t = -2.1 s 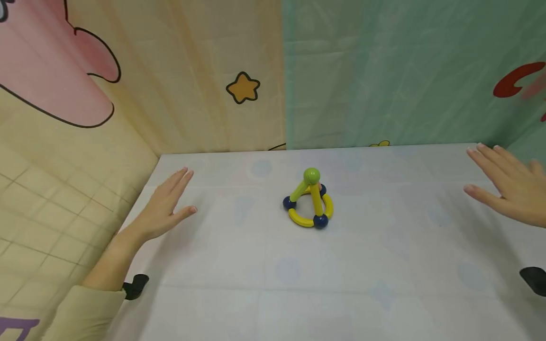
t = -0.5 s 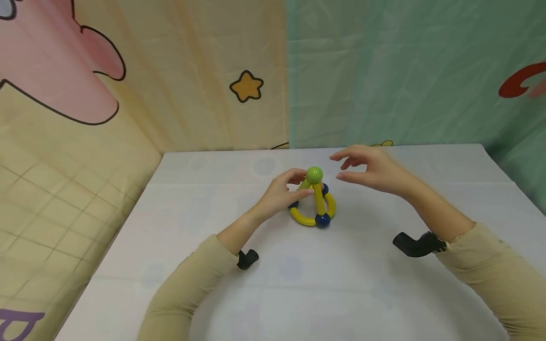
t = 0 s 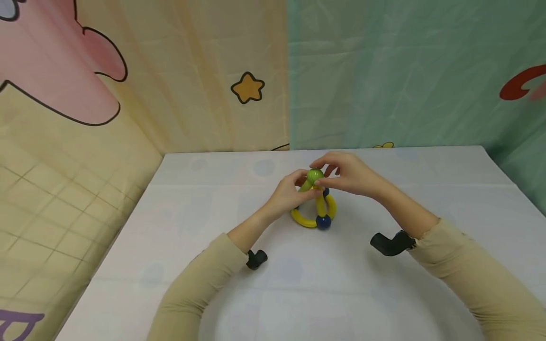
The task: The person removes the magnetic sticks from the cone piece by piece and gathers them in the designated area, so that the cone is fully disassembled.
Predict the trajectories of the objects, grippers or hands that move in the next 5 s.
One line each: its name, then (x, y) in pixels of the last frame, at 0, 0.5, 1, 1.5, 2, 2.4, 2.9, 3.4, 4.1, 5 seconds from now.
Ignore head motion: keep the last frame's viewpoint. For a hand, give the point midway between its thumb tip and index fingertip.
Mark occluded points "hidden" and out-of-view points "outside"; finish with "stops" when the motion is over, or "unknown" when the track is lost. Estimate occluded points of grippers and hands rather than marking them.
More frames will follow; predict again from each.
straight yellow magnetic stick: (321, 202) (321, 202) (321, 202) (321, 202) (321, 202) (321, 202) (321, 202) (321, 202) (317, 218) (317, 219)
yellow ring with blue balls: (313, 207) (313, 207) (313, 207) (313, 207) (313, 207) (313, 207) (313, 207) (313, 208) (313, 221) (314, 222)

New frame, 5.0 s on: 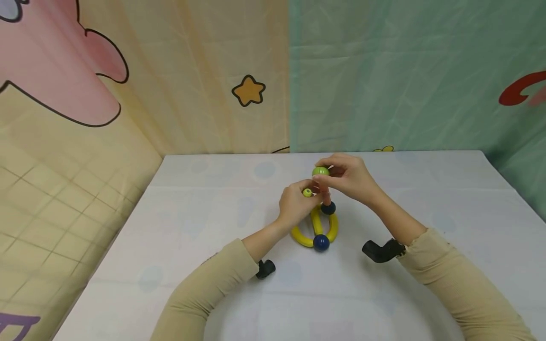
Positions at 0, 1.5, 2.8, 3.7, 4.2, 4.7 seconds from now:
green magnetic ball: (321, 173) (356, 162) (371, 172) (357, 170) stops
right hand: (315, 175) (353, 160) (366, 169) (354, 169) stops

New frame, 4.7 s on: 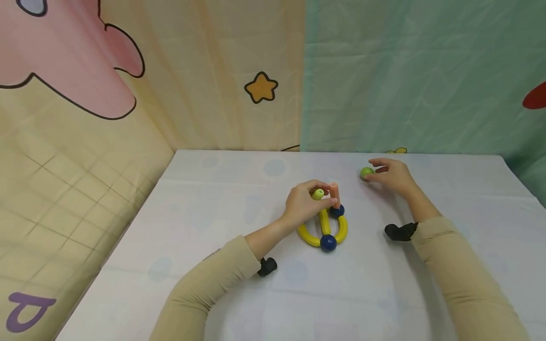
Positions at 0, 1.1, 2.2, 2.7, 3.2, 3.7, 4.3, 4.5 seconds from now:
left hand: (333, 196) (306, 209) (307, 216) stops
right hand: (367, 169) (376, 180) (331, 222) (326, 223) (325, 223) (325, 225) (327, 230) (327, 230)

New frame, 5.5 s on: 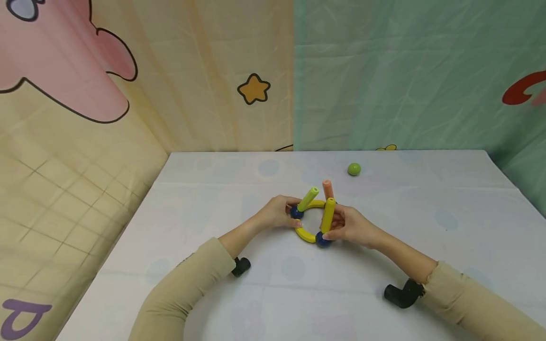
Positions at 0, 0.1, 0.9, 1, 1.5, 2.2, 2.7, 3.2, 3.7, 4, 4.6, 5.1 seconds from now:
straight yellow magnetic stick: (328, 216) (328, 216) (331, 214) (333, 211) (348, 201) (364, 190) (377, 181) (386, 177) (379, 176) (379, 171) (374, 169) (372, 170)
right hand: (321, 228) (320, 228) (324, 224) (328, 220) (343, 213) (362, 201) (376, 191) (384, 186) (386, 179) (384, 176) (378, 176) (379, 177)

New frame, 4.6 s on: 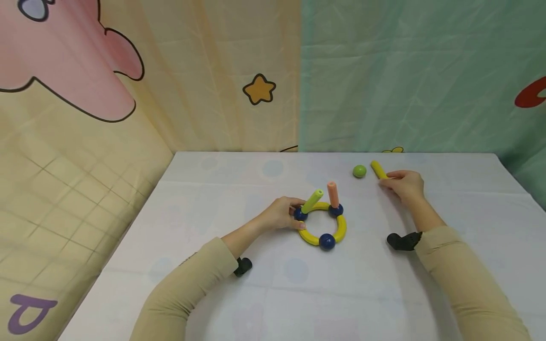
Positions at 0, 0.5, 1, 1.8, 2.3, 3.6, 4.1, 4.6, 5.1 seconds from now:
lime green magnetic stick: (312, 201) (312, 201) (312, 201) (312, 201) (311, 203) (306, 199) (322, 194) (357, 181) (384, 175)
right hand: (384, 178) (385, 180) (371, 197) (317, 215) (305, 211) (299, 210) (316, 204) (352, 189) (380, 182)

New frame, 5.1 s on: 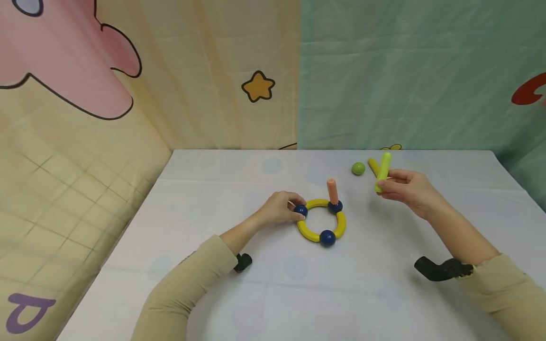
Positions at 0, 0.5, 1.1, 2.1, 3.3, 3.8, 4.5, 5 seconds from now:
lime green magnetic stick: (383, 172) (394, 170) (403, 167) (387, 171) stops
left hand: (304, 212) (305, 212) (305, 212) (305, 212) (311, 207) (316, 201) stops
right hand: (379, 180) (392, 176) (399, 173) (392, 174) (390, 167) (351, 189) (331, 197) (330, 197)

